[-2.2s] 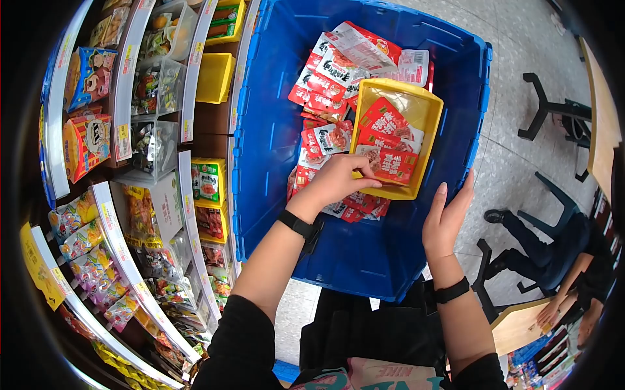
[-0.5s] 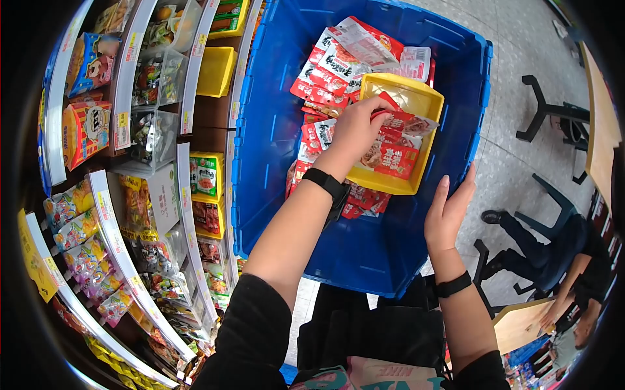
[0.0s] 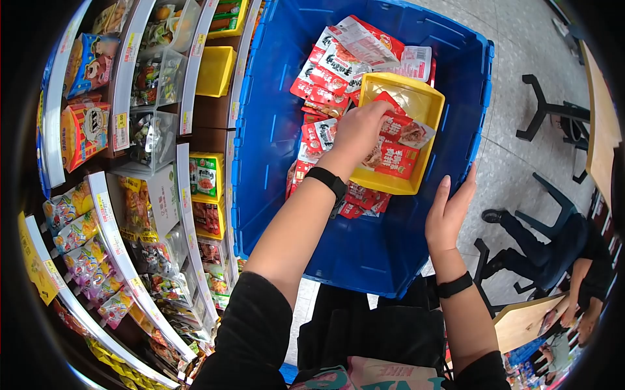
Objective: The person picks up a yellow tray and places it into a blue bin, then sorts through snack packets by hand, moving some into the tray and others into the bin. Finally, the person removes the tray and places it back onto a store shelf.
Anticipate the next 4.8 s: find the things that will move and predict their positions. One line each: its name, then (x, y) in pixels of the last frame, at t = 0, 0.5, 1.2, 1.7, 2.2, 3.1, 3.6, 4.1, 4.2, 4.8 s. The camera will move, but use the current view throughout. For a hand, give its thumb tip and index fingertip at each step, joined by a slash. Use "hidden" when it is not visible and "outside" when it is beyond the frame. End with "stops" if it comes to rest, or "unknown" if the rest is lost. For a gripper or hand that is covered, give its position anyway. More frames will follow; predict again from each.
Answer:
red snack packet with meat picture: (389, 103) (389, 103) (391, 111) (394, 117) (402, 125) (402, 122) (394, 120) stops
left hand: (387, 119)/(388, 110) (382, 117)/(386, 110) (379, 130)/(377, 123) (378, 148)/(378, 141) (390, 120)/(399, 111) (392, 126)/(400, 114) (340, 120)/(342, 109) (320, 149)/(313, 127) (321, 144)/(317, 121) (338, 186)/(344, 171)

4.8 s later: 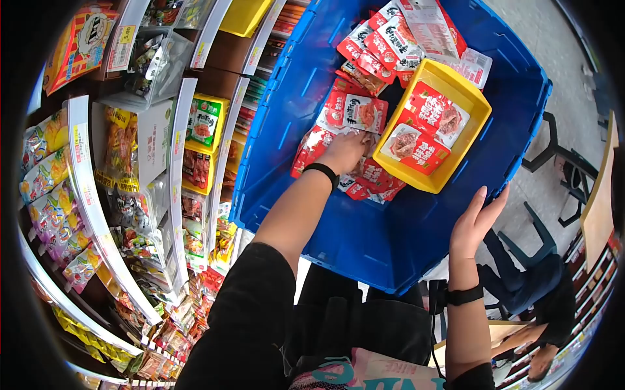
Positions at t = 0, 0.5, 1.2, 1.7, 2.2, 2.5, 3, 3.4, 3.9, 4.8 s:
red snack packet with meat picture: hidden hidden (365, 151) (415, 175) (447, 111) stops
red snack packet with meat picture: hidden (364, 148) (363, 157) (397, 170) (427, 136) (425, 146) (417, 151) stops
white and red snack packet with black lettering: (357, 112) (357, 112) (357, 112) (357, 112) (357, 112) (357, 112) (357, 112) (357, 112) (357, 112) (364, 126)
left hand: (354, 163)/(363, 149) (347, 150)/(354, 136) (361, 151)/(362, 150) (387, 183)/(377, 176) (422, 145)/(424, 152) (429, 168)/(429, 172) (428, 178)/(426, 173) (345, 140)/(335, 121) (354, 142)/(340, 129) (359, 151)/(356, 149)

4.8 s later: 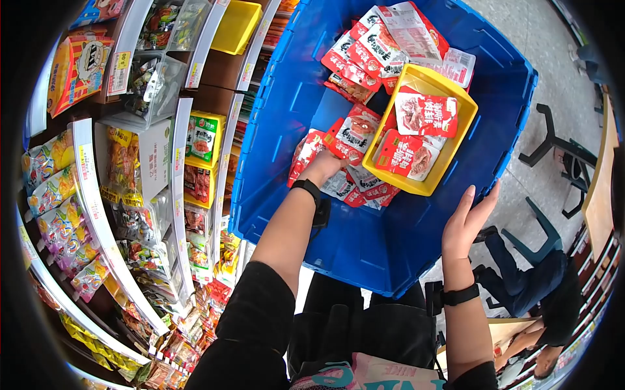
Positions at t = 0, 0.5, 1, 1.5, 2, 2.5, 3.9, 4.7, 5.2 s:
red snack packet with meat picture: hidden hidden (337, 162) (323, 148) (325, 169) (431, 138) (448, 124) stops
silver and red snack packet with black lettering: hidden hidden hidden (370, 183) (370, 183) (370, 183) (364, 193) (426, 140) (434, 138)
white and red snack packet with black lettering: (353, 135) (351, 133) (354, 145) (337, 134) (337, 134) hidden hidden hidden hidden
left hand: (351, 159)/(349, 158) (346, 159)/(335, 156) (343, 170)/(332, 162) (317, 165)/(310, 161) (297, 178)/(293, 178) (371, 152)/(368, 142) (345, 200)/(352, 197) (414, 165)/(418, 141) (423, 156)/(432, 134)

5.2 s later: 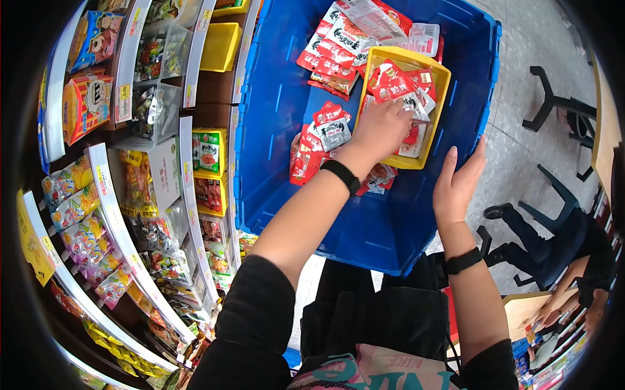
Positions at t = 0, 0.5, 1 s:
silver and red snack packet with black lettering: (412, 110) (393, 103) (413, 117)
left hand: (406, 130)/(409, 108) (397, 74)/(381, 56) (404, 124)/(414, 100)

